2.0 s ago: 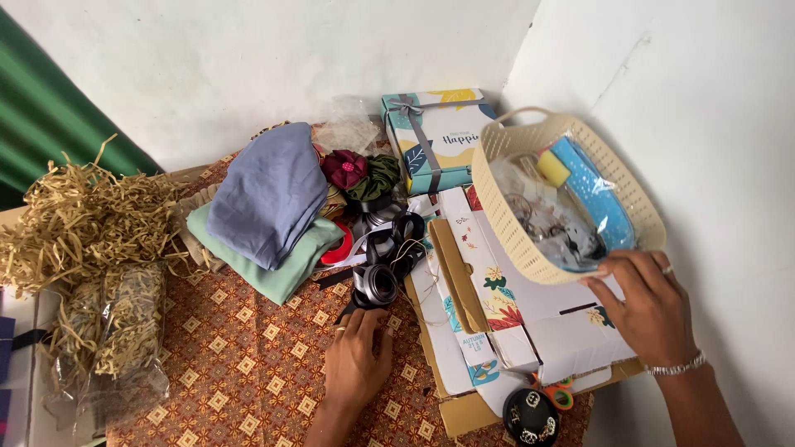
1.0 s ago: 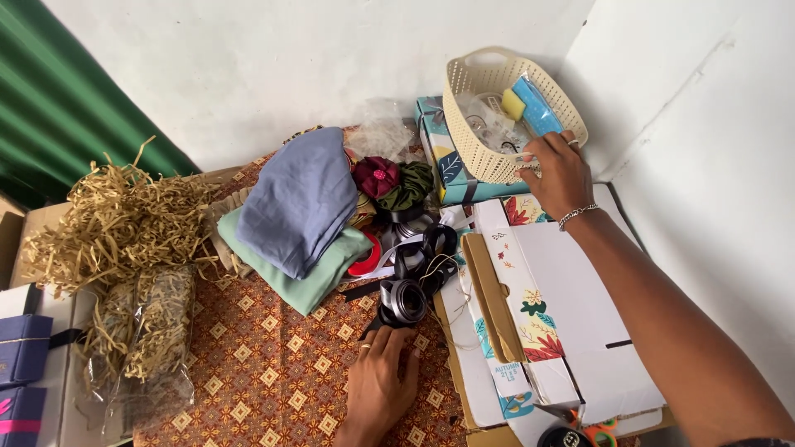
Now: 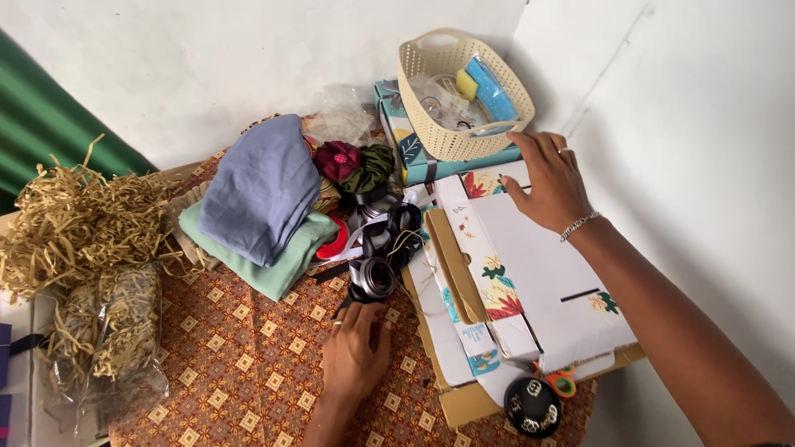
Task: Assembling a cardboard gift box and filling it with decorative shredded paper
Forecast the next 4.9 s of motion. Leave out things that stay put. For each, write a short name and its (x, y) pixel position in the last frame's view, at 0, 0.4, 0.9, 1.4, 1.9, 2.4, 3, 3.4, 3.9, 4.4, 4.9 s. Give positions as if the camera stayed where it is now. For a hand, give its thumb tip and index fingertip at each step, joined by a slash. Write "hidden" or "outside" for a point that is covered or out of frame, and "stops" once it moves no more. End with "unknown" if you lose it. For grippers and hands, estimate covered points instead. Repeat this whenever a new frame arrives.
white cardboard gift box with leaf print: (532, 261) (532, 261) (532, 261) (532, 261) (532, 261) (532, 261) (532, 261) (533, 259) (526, 255) (524, 254) (516, 255)
left hand: (384, 324)/(381, 311) (385, 334)/(380, 321) (384, 340)/(384, 328) (384, 341)/(386, 331) (384, 341)/(386, 329) (383, 340)/(385, 330) (384, 340)/(387, 331) (383, 340)/(387, 330) (381, 339)/(385, 330) (382, 338)/(379, 327) (386, 338)/(388, 329)
right hand: (508, 182)/(509, 137) (571, 278)/(592, 236) (608, 340)/(656, 318) (605, 342)/(672, 331) (531, 381)/(575, 323) (541, 374)/(561, 318) (609, 341)/(662, 326) (603, 335)/(665, 314) (604, 327)/(660, 303) (631, 296)/(625, 293) (609, 300)/(606, 288)

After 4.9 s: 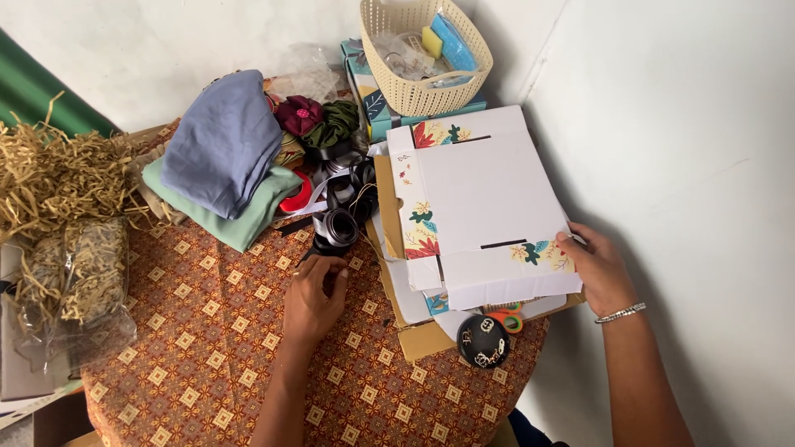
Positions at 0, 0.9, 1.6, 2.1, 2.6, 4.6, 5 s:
white cardboard gift box with leaf print: (476, 201) (499, 190) (457, 242) (386, 280) (305, 334) (343, 423) (340, 401)
left hand: (345, 275)/(347, 268) (355, 280)/(355, 283) (424, 407)/(419, 324) outside/(326, 409) outside/(176, 435) outside outside/(211, 426)
right hand: (556, 235)/(556, 226) (607, 257)/(607, 242) (533, 383)/(540, 328) outside/(451, 386) (448, 372)/(459, 332) unknown

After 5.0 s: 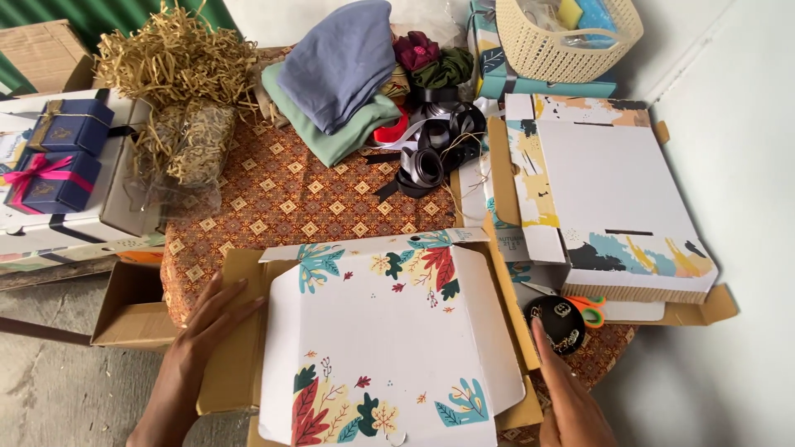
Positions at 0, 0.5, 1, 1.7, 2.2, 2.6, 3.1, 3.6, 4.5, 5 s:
white cardboard gift box with leaf print: (379, 338) (384, 333) (389, 334) (394, 319) (382, 273) (386, 267) (380, 267) stops
left hand: (227, 337)/(263, 301) (219, 345)/(259, 301) (269, 358)/(264, 289) (261, 321)/(278, 279) (269, 197)/(267, 198) (291, 183)/(275, 158) (295, 207)/(296, 173) (386, 260)/(383, 207) (372, 260)/(392, 233) (403, 364)/(424, 316)
right hand: (564, 417)/(535, 320) (546, 377)/(525, 359) (515, 377)/(497, 386) (516, 394)/(512, 391) (515, 393)/(507, 387) (518, 394)/(508, 388) (513, 388)/(507, 384) (512, 383)/(506, 380) (503, 398)/(504, 383) (500, 393)/(498, 388)

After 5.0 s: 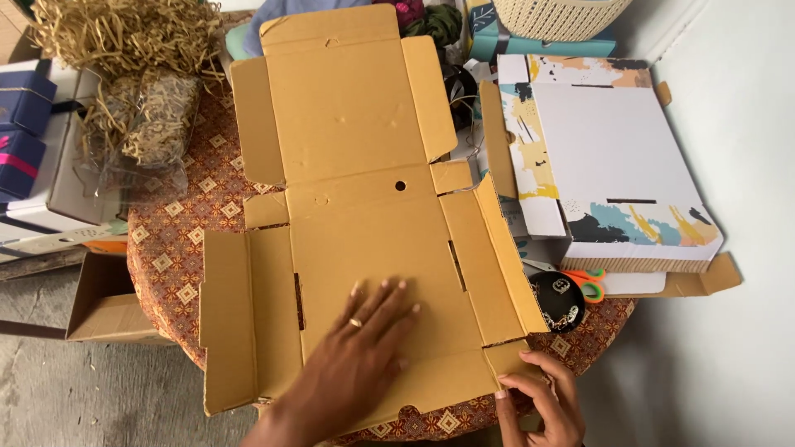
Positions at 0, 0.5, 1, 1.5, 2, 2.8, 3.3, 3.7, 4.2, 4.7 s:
left hand: (398, 357)/(420, 306) (413, 399)/(432, 358) (412, 411)/(431, 357) (417, 395)/(426, 360) (431, 422)/(418, 372) (432, 424)/(422, 366) (433, 416)/(413, 370) (375, 406)/(366, 367) (265, 408)/(293, 390) (285, 395)/(278, 337)
right hand: (504, 384)/(502, 379) (502, 382)/(494, 383) (518, 365)/(521, 351) (533, 369)/(529, 352) (555, 358)/(536, 335) (510, 362)/(502, 333) (493, 337)/(491, 310) (485, 322)/(478, 298) (481, 319)/(474, 294) (486, 321)/(488, 294)

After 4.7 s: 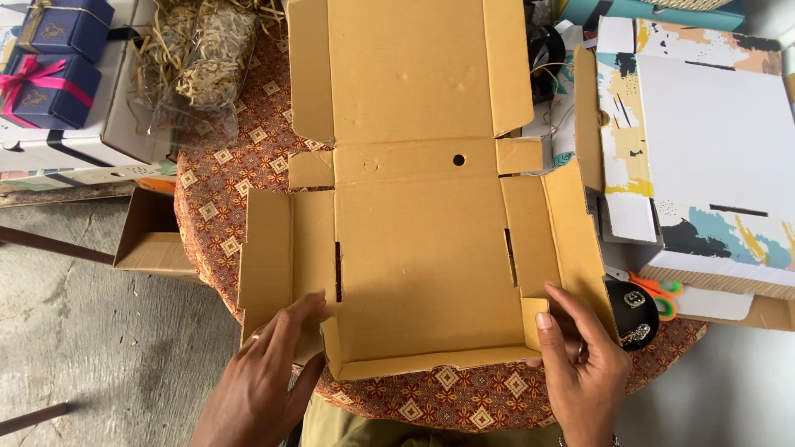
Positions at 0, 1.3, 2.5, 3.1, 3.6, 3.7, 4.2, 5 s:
left hand: (322, 360)/(322, 302) (342, 335)/(330, 316) (291, 148)/(302, 137) (325, 142)/(323, 163) (337, 171)/(323, 148) (340, 178)/(331, 142) (330, 207)/(354, 147) (332, 229)/(341, 153)
right hand: (544, 320)/(550, 291) (558, 328)/(552, 307) (559, 328)/(552, 305) (557, 326)/(551, 302) (555, 323)/(555, 303) (553, 321)/(554, 298) (557, 317)/(563, 302) (559, 321)/(591, 301)

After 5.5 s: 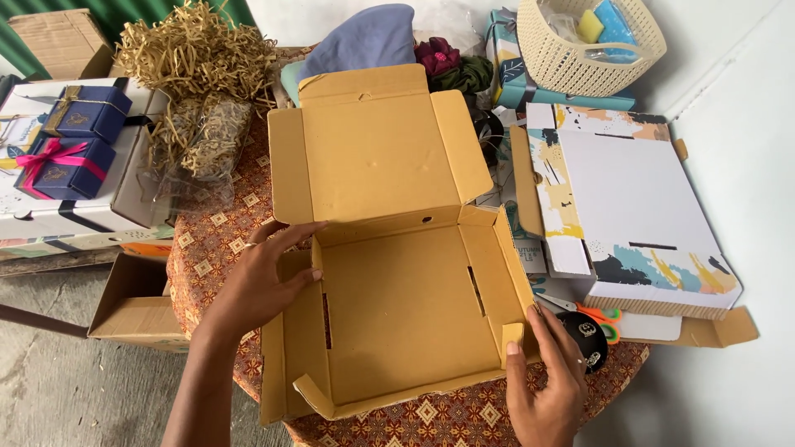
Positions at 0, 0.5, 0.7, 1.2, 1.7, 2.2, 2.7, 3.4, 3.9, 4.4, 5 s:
left hand: (314, 278)/(325, 226) (315, 253)/(321, 240) (311, 250)/(322, 239) (315, 249)/(308, 241) (318, 245)/(315, 233) (303, 248)/(313, 226) (308, 229)/(307, 228) (328, 229)/(320, 228) (323, 249)/(306, 253) (335, 253)/(316, 212) (327, 272)/(325, 266)

